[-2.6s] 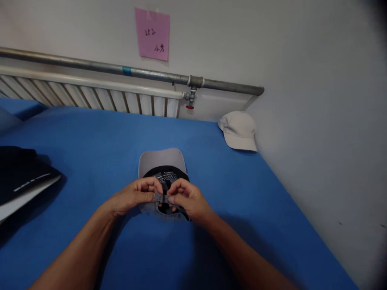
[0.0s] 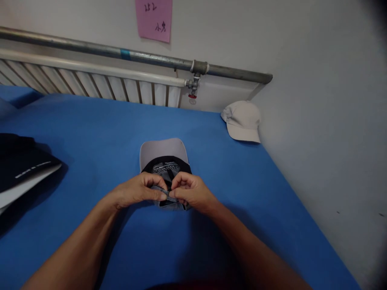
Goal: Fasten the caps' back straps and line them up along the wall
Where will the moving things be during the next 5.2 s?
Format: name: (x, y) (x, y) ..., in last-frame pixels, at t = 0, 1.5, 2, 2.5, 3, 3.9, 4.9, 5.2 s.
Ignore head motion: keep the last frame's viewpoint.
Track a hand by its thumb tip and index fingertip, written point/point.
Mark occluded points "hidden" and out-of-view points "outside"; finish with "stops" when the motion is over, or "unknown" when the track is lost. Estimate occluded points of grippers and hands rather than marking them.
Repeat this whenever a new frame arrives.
left hand: (167, 197)/(167, 195) (166, 195)/(166, 192) (164, 189)/(164, 189) (165, 187)/(164, 189) (158, 184)/(155, 186) (163, 195)/(166, 192) (160, 189)/(161, 188) (160, 191)/(161, 192)
right hand: (170, 193)/(174, 189) (169, 189)/(172, 192) (166, 195)/(164, 187) (166, 193)/(163, 186) (168, 190)/(166, 186) (175, 193)/(166, 185) (181, 182)/(184, 181) (181, 185)/(184, 181)

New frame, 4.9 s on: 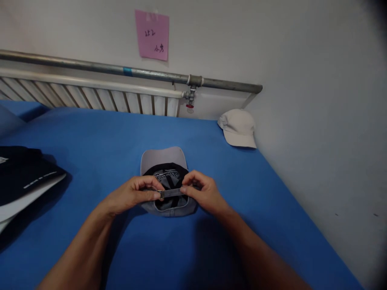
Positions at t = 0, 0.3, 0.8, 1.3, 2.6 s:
left hand: (161, 195)/(162, 194) (161, 197)/(163, 198) (156, 199)/(159, 195) (148, 170)/(141, 163) (145, 176)/(145, 170)
right hand: (181, 188)/(184, 187) (181, 190)/(184, 187) (183, 187)/(186, 186) (190, 170)/(191, 169) unknown

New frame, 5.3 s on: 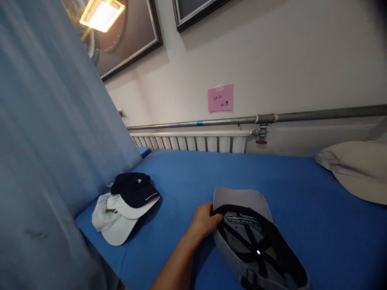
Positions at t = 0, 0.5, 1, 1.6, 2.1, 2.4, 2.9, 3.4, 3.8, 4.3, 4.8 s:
gray "Always" baseball cap: (255, 240) (253, 237) (251, 244) (254, 235) (250, 232) (255, 234) (251, 234) (252, 236) (253, 236) (252, 233) (240, 231)
left hand: (220, 215)/(219, 211) (220, 215)/(218, 211) (223, 211)/(222, 211) (231, 211)/(230, 205) (225, 209)/(224, 204) (242, 226)/(246, 214) (259, 251)/(254, 228) (265, 253)/(257, 229) (251, 235)/(255, 227) outside unknown

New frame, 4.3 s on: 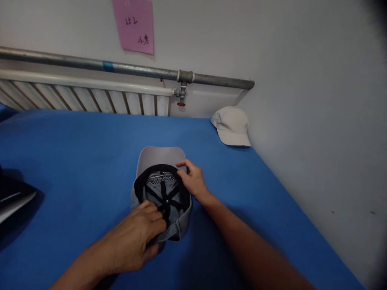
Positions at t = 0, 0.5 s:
gray "Always" baseball cap: (162, 192) (154, 193)

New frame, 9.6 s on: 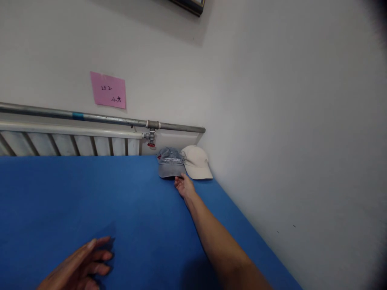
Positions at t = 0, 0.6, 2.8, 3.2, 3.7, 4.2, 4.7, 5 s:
dark navy baseball cap: hidden hidden (122, 241) (88, 249) (69, 261) (68, 259) (88, 242) (91, 240)
left hand: (97, 241)/(111, 235) outside (127, 289)/(146, 277) (52, 281)/(61, 264) (64, 274)/(70, 269) (66, 279)/(77, 270) (80, 268)/(82, 265) (84, 260)/(85, 264)
right hand: (182, 171)/(179, 172) (146, 210)/(149, 205) unknown

